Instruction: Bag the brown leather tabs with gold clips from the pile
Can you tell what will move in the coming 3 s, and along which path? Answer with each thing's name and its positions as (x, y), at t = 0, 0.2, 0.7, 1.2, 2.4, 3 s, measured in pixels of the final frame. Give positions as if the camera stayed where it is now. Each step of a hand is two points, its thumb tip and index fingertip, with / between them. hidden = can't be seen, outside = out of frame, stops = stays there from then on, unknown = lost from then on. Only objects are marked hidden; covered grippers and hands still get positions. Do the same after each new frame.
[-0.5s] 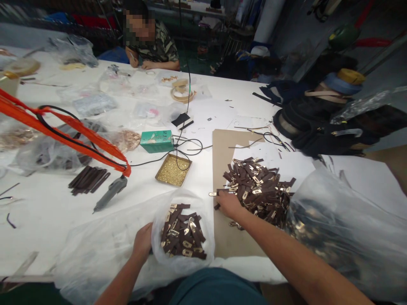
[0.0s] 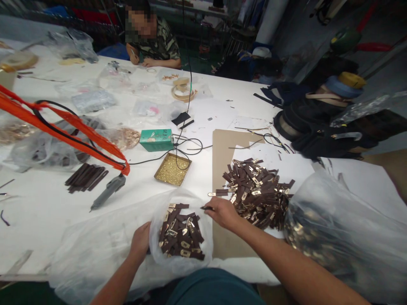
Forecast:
right hand: (206, 213)/(205, 210) (207, 204)/(207, 195) (223, 197)/(224, 197) (211, 213)/(208, 207) (192, 233)/(189, 223) (265, 207)/(269, 204)

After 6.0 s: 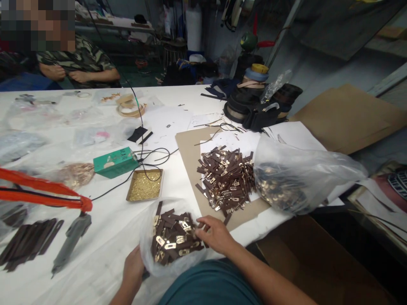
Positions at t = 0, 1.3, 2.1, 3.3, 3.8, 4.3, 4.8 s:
brown leather tab with gold clip: hidden hidden hidden (239, 209) (203, 222) hidden hidden
right hand: (202, 227)/(202, 225) (231, 224)/(230, 223) (227, 215)/(227, 213) (245, 213)/(245, 212) (212, 232)/(212, 228) (238, 213)/(238, 199) (236, 213)/(238, 210)

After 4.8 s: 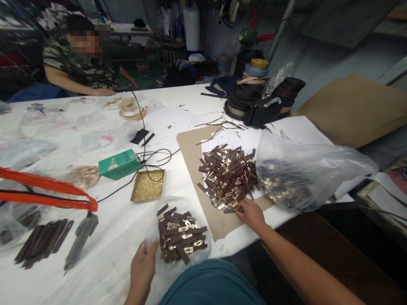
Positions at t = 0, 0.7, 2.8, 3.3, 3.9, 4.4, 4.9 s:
translucent plastic bag with rolled rim: (176, 239) (174, 239) (173, 239) (172, 242) (167, 246) (161, 244) (172, 235)
brown leather tab with gold clip: (233, 210) (199, 233) hidden hidden hidden hidden hidden
brown leather tab with gold clip: hidden hidden (203, 192) (181, 212) hidden hidden hidden
left hand: (155, 239)/(154, 243) (156, 238)/(154, 244) (153, 241)/(151, 247) (153, 243)/(152, 249) (133, 250)/(139, 244) (133, 252)/(134, 243) (165, 243)/(158, 246)
right hand: (239, 212)/(240, 208) (203, 234)/(200, 231) (204, 200)/(208, 195) (189, 215)/(190, 212) (190, 226)/(191, 225) (184, 226)/(187, 216) (239, 177)/(235, 175)

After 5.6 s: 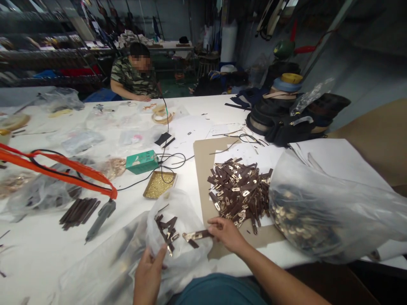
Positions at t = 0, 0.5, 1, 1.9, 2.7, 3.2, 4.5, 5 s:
brown leather tab with gold clip: hidden (228, 190) (191, 234) hidden hidden hidden hidden hidden
brown leather tab with gold clip: hidden hidden hidden (231, 199) (226, 213) hidden hidden hidden
right hand: (210, 227)/(209, 222) (232, 196)/(230, 199) (209, 220)/(208, 217) (230, 202)/(232, 200) (229, 218)/(227, 212) unknown

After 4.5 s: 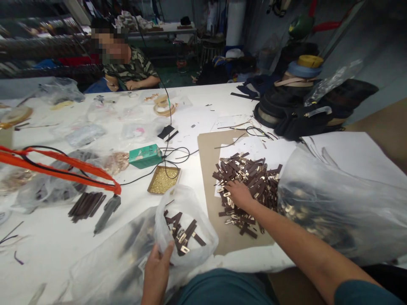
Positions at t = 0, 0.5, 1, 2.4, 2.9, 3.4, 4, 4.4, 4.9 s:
brown leather tab with gold clip: hidden hidden hidden (223, 196) (223, 196) (201, 217) hidden hidden hidden
left hand: (172, 241)/(171, 242) (171, 241)/(171, 243) (172, 241)/(171, 242) (172, 240)/(172, 241) (171, 242)/(170, 241) (177, 248)/(171, 246) (178, 246)/(176, 245) (176, 247)/(177, 246) (179, 239)/(179, 239)
right hand: (231, 192)/(226, 188) (225, 193)/(227, 194) (235, 204)/(228, 203) (227, 203)/(226, 189) (227, 201)/(225, 196) (203, 217)/(200, 213) (239, 214)/(234, 210) (238, 214)/(235, 212) (230, 209)/(230, 208)

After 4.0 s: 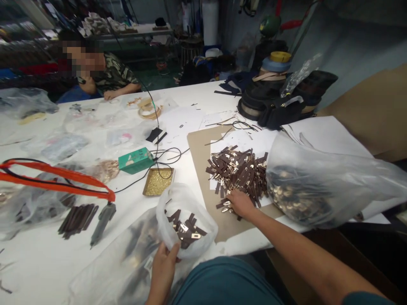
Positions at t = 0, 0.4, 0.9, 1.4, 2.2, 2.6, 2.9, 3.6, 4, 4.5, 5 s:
translucent plastic bag with rolled rim: (178, 232) (178, 233) (180, 225) (178, 223) (180, 227) (179, 227) (181, 227) (179, 226) (178, 226) (181, 231) (184, 233)
brown leather tab with gold clip: hidden hidden (222, 193) (192, 211) hidden hidden hidden hidden hidden hidden hidden
brown leather tab with gold clip: hidden hidden hidden hidden (236, 208) (234, 212) (240, 216) (248, 214) hidden hidden hidden
brown leather tab with gold clip: hidden hidden hidden hidden hidden hidden hidden hidden hidden (244, 191) (235, 195)
left hand: (179, 239)/(177, 240) (178, 242)/(178, 242) (179, 233)/(180, 234) (181, 232)/(180, 234) (181, 235)/(181, 238) (180, 237)/(180, 238) (181, 236)/(181, 237) (180, 237)/(179, 239) (179, 237)/(179, 239) (181, 244)/(180, 247) (185, 244)/(182, 247)
right hand: (233, 202)/(229, 200) (232, 203)/(229, 201) (225, 200)/(224, 199) (198, 206)/(199, 203) (234, 210)/(230, 209) (231, 217)/(228, 209) (244, 218)/(243, 213) (248, 218)/(243, 211) (208, 226)/(202, 215) (242, 193)/(246, 189) (234, 198)/(234, 200)

